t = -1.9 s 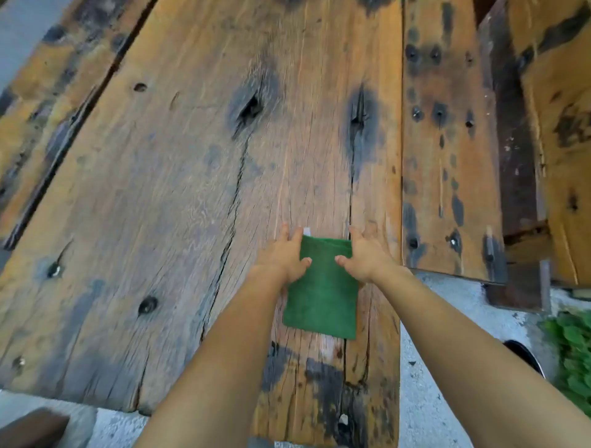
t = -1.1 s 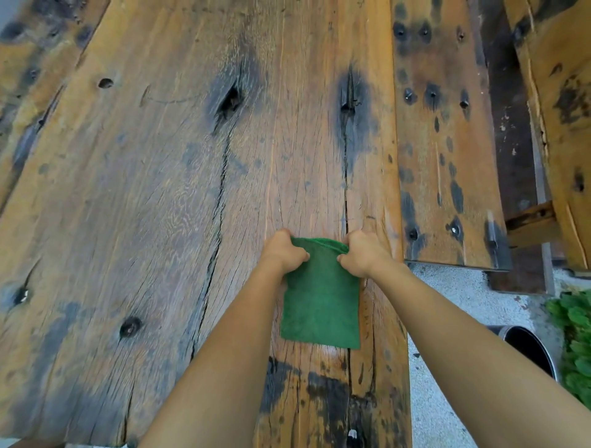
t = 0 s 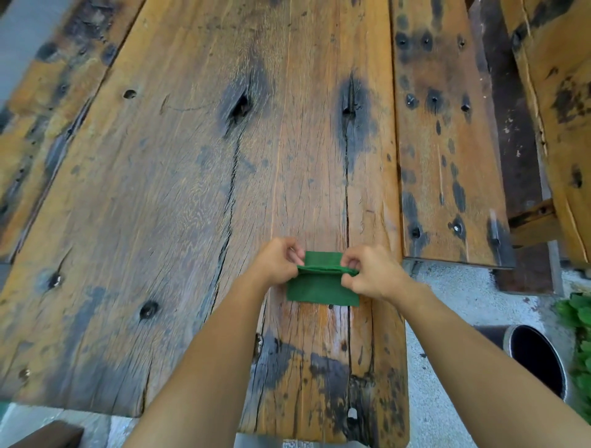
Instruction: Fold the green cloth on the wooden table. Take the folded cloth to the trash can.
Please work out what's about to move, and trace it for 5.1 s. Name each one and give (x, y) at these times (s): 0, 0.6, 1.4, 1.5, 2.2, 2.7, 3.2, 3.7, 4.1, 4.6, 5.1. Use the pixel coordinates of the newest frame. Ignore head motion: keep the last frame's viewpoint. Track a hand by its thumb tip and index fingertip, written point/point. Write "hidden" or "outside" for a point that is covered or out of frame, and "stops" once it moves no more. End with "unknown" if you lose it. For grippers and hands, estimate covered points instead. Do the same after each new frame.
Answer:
green cloth: (323, 278) (327, 286) (315, 294) (301, 292) (294, 278) (329, 240) outside hidden hidden hidden outside
left hand: (286, 270)/(299, 261) (303, 278)/(301, 274) (326, 265)/(334, 261) (309, 261)/(319, 258) (285, 278)/(282, 257) (314, 235)/(312, 208) outside unknown
right hand: (345, 281)/(343, 271) (345, 278)/(354, 273) (320, 288)/(330, 286) (303, 286)/(313, 284) (291, 279)/(305, 280) (332, 242)/(335, 238) outside unknown

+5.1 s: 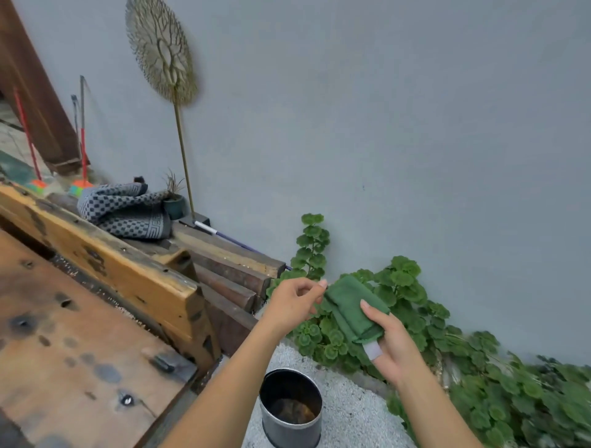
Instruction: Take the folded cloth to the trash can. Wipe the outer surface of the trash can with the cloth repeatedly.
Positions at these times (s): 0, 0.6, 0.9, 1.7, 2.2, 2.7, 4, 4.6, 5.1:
green cloth: (356, 309) (313, 358) (316, 370) (315, 390) (293, 396) (294, 396) (298, 414) (281, 378) (292, 438)
black trash can with silver rim: (291, 409) (291, 409) (291, 409) (275, 411) (268, 409) (267, 403) stops
left hand: (325, 279)/(326, 293) (295, 360)/(294, 368) (288, 427)/(287, 425) (275, 402)/(274, 404) (270, 390)/(270, 393) (266, 379)/(268, 380) (264, 371)/(263, 375) (263, 378)/(268, 373) (263, 375)/(268, 371)
right hand: (359, 305)/(349, 296) (316, 356)/(310, 350) (319, 370)/(313, 364) (315, 387)/(314, 378) (293, 392)/(295, 386) (295, 391)/(296, 379) (291, 411)/(296, 403) (276, 374)/(279, 368) (286, 438)/(289, 429)

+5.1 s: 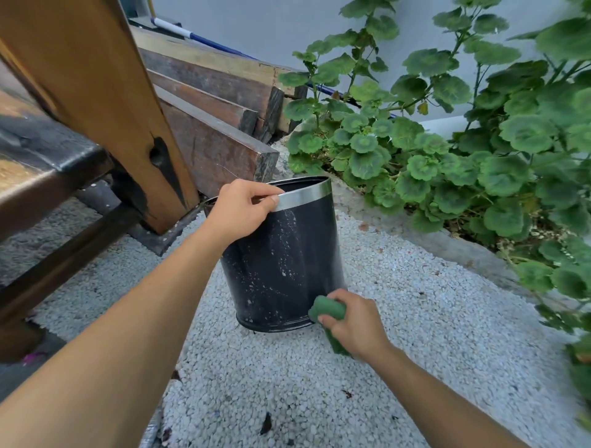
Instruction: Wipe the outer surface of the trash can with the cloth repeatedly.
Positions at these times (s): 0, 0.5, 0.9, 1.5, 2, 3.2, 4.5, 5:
green cloth: (330, 319) (308, 196) (312, 283) (299, 204) (291, 311) (278, 312) (284, 260) (313, 315)
black trash can with silver rim: (279, 256) (279, 260) (274, 252) (279, 262) (277, 252) (276, 253) (283, 266) (305, 276)
left hand: (273, 195)/(283, 192) (254, 202)/(262, 200) (243, 195)/(252, 190) (255, 212)/(260, 209) (234, 205)/(245, 190) (232, 206)/(243, 201) (257, 230)/(265, 227) (266, 280)/(246, 258)
right hand: (319, 319)/(323, 305) (296, 185)/(312, 178) (301, 281)/(310, 272) (286, 195)/(299, 187) (284, 319)/(288, 306) (274, 313)/(281, 305) (270, 264)/(276, 249) (307, 319)/(309, 310)

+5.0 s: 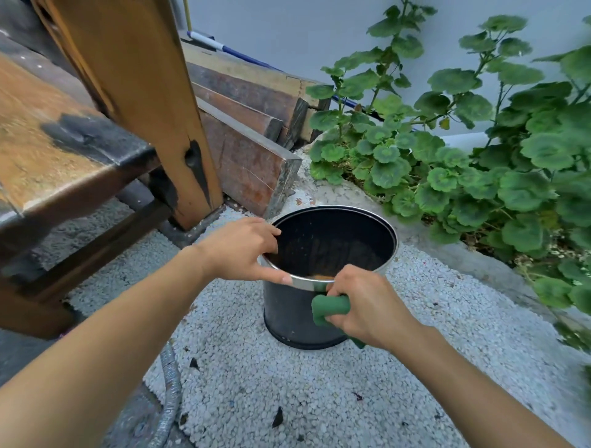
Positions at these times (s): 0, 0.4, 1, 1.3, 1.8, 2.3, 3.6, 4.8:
green cloth: (331, 312) (357, 288) (391, 289) (373, 250) (351, 211) (365, 305) (342, 191) (320, 264)
black trash can with silver rim: (325, 275) (320, 273) (321, 278) (313, 259) (312, 248) (305, 246) (310, 253) (299, 251)
left hand: (289, 276)/(269, 256) (301, 277)/(262, 272) (319, 276)/(295, 282) (300, 201)/(286, 215) (296, 183)/(286, 200) (295, 178)/(286, 195) (301, 191)/(295, 212) (292, 184)/(269, 203)
right hand: (325, 315)/(328, 308) (356, 297)/(355, 292) (379, 284)/(379, 274) (363, 234)/(365, 226) (344, 199)/(343, 190) (353, 300)/(351, 290) (330, 182)/(339, 169) (314, 266)/(313, 256)

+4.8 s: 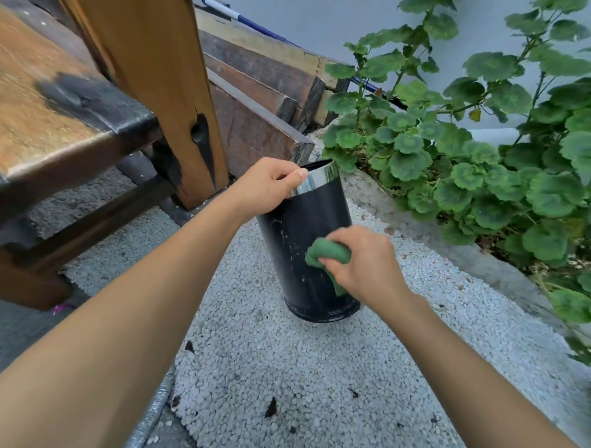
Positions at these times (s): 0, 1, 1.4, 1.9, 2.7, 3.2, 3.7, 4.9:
green cloth: (329, 258) (364, 251) (384, 247) (364, 268) (339, 258) (322, 219) (329, 300) (415, 301)
black trash can with silver rim: (307, 242) (327, 260) (333, 259) (334, 245) (326, 242) (325, 245) (328, 240) (355, 266)
left hand: (306, 169)/(279, 188) (298, 218)/(273, 233) (315, 230)/(295, 241) (321, 199)/(306, 219) (308, 190)/(309, 206) (304, 190)/(314, 190) (305, 193)/(310, 201) (330, 258)/(295, 245)
right hand: (322, 259)/(322, 248) (349, 250)/(357, 236) (376, 250)/(379, 236) (356, 263)/(360, 253) (339, 260)/(345, 250) (315, 211)/(325, 202) (342, 306)/(339, 296) (414, 300)/(422, 293)

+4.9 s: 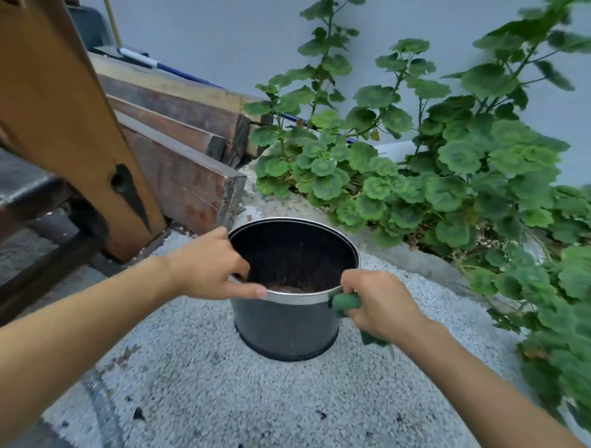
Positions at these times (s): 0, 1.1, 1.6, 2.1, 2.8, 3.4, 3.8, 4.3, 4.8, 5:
green cloth: (351, 309) (327, 287) (295, 267) (278, 234) (276, 244) (285, 322) (251, 225) (275, 327) (235, 236) (241, 269)
black trash can with silver rim: (291, 288) (241, 277) (233, 281) (238, 284) (236, 283) (231, 281) stops
left hand: (264, 286)/(233, 279) (224, 207)/(226, 219) (209, 217)/(215, 228) (213, 225)/(217, 238) (212, 220)/(217, 233) (208, 219)/(215, 230) (214, 227)/(219, 235) (212, 225)/(218, 232) (189, 232)/(196, 239) (187, 231)/(192, 241)
right hand: (351, 308)/(355, 301) (313, 278)/(313, 268) (286, 250)/(295, 242) (270, 220)/(274, 214) (260, 232)/(271, 223) (273, 314)/(283, 306) (234, 211)/(248, 206) (263, 322)/(271, 312) (219, 223)/(233, 216) (227, 260)/(238, 251)

